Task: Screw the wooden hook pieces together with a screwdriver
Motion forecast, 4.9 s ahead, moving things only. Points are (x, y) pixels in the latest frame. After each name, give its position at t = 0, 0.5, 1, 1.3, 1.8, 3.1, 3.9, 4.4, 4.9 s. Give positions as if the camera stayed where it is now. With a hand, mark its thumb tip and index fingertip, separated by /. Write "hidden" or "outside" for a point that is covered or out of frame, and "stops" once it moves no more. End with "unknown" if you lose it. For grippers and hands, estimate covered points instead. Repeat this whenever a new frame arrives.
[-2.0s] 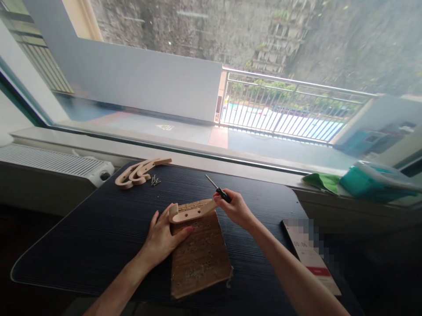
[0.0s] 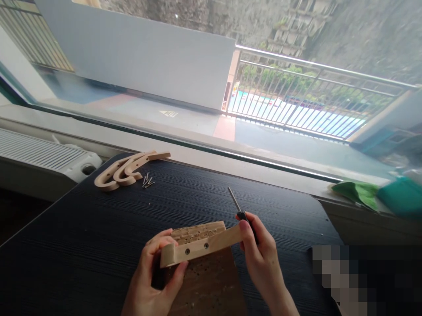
black-handled screwdriver: (241, 215) (244, 218) (243, 215) (254, 238) (223, 277) (216, 272) (219, 267) (220, 279) (219, 270)
wooden hook with two screws: (199, 248) (200, 252) (200, 250) (204, 250) (205, 258) (204, 256) (211, 261) stops
right hand: (242, 222)/(234, 218) (244, 227)/(239, 220) (244, 222)/(237, 217) (253, 243)/(245, 236) (234, 272)/(234, 272) (219, 262)/(216, 252) (226, 258)/(224, 251) (220, 263)/(220, 268) (219, 259)/(217, 242)

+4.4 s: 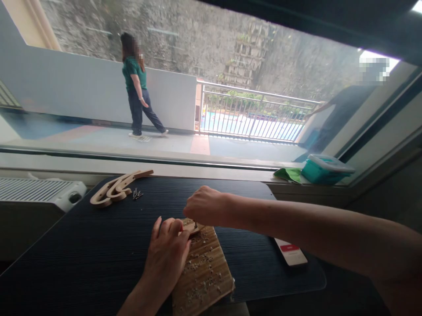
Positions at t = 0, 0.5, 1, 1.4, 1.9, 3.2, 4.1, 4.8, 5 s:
black-handled screwdriver: (196, 223) (196, 222) (195, 224) (196, 223) (196, 222) (198, 219) (196, 220) (192, 210) (200, 213)
left hand: (183, 239)/(190, 234) (184, 236)/(192, 232) (182, 232)/(185, 236) (182, 231)/(183, 236) (182, 232)/(183, 236) (184, 230)/(183, 236) (184, 230)/(183, 236) (179, 231)/(164, 208) (185, 240)/(183, 224)
right hand: (194, 213)/(196, 220) (194, 214)/(194, 210) (196, 214)/(196, 218) (199, 214)/(198, 211) (195, 215)/(196, 217) (198, 212)/(198, 215) (200, 210)/(198, 215) (186, 211)/(190, 210) (191, 215)/(198, 213)

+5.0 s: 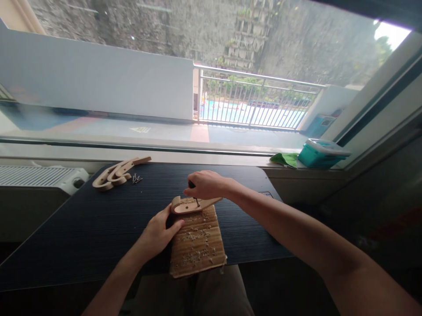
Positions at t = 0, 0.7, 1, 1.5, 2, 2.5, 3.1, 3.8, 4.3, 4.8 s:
black-handled screwdriver: (193, 190) (225, 187) (253, 205) (227, 180) (210, 196) (206, 209) (207, 205) (206, 205) (205, 206) (205, 211)
wooden hook with two screws: (193, 207) (205, 208) (204, 206) (205, 215) (207, 218) stops
wooden board with drill holes: (196, 236) (192, 227) (191, 225) (189, 223) (182, 225) stops
left hand: (180, 215)/(179, 202) (194, 243)/(192, 208) (195, 242)/(189, 206) (181, 239)/(200, 210) (200, 234)/(205, 224) stops
right hand: (184, 192)/(191, 192) (214, 192)/(219, 194) (211, 217)/(217, 215) (216, 179)/(218, 186) (200, 198)/(206, 202) (206, 203)/(204, 208) (208, 203)/(205, 208) (206, 205)/(211, 213) (208, 203)/(204, 200) (206, 203)/(209, 206)

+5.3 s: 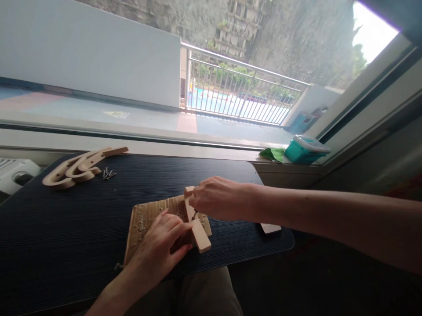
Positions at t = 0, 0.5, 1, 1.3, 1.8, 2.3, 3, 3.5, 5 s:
black-handled screwdriver: (196, 213) (202, 209) (197, 214) (199, 209) (197, 213) (196, 211) (209, 202) stops
right hand: (200, 204)/(203, 210) (209, 207)/(203, 207) (203, 210)/(205, 213) (207, 206)/(201, 206) (201, 207)/(201, 208) (205, 207)/(201, 210) (204, 191)/(204, 179) (261, 189)/(247, 181) (257, 178)/(246, 173)

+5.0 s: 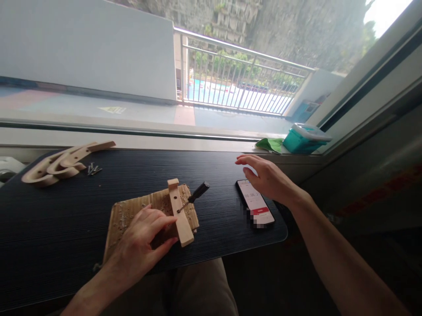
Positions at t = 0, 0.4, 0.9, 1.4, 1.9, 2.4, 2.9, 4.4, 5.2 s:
black-handled screwdriver: (195, 195) (187, 200) (179, 206) (177, 209) (181, 202) (181, 206) stops
right hand: (244, 169)/(233, 164) (191, 195)/(186, 197) (174, 197)/(181, 195) (173, 201)/(176, 206) (182, 201)/(180, 199) (179, 197)/(186, 201) (178, 200)/(180, 206) (184, 197)/(187, 205) (176, 205)/(175, 205)

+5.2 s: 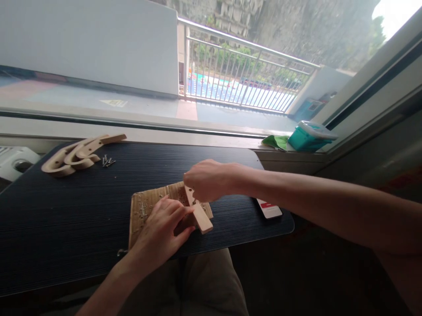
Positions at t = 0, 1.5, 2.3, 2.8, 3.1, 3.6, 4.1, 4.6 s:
black-handled screwdriver: (195, 197) (218, 218) (212, 216) (217, 194) (210, 198) (211, 191) (180, 192) (169, 193)
wooden hook with two screws: (196, 205) (194, 201) (193, 200) (185, 193) (186, 195) (183, 195) (178, 198) (180, 197)
wooden board with drill holes: (169, 214) (174, 212) (174, 212) (180, 230) (181, 234) (189, 232) stops
left hand: (190, 224)/(193, 214) (179, 226)/(175, 185) (184, 224)/(174, 186) (174, 196)/(167, 179) (171, 201)/(172, 185) (170, 204)/(169, 193) (166, 205)/(166, 195) (167, 205)/(167, 197)
right hand: (196, 196)/(194, 196) (206, 228)/(209, 215) (200, 223)/(200, 218) (209, 198)/(208, 188) (203, 201)/(200, 192) (214, 195)/(207, 191) (184, 192)/(183, 201) (171, 194)/(171, 193)

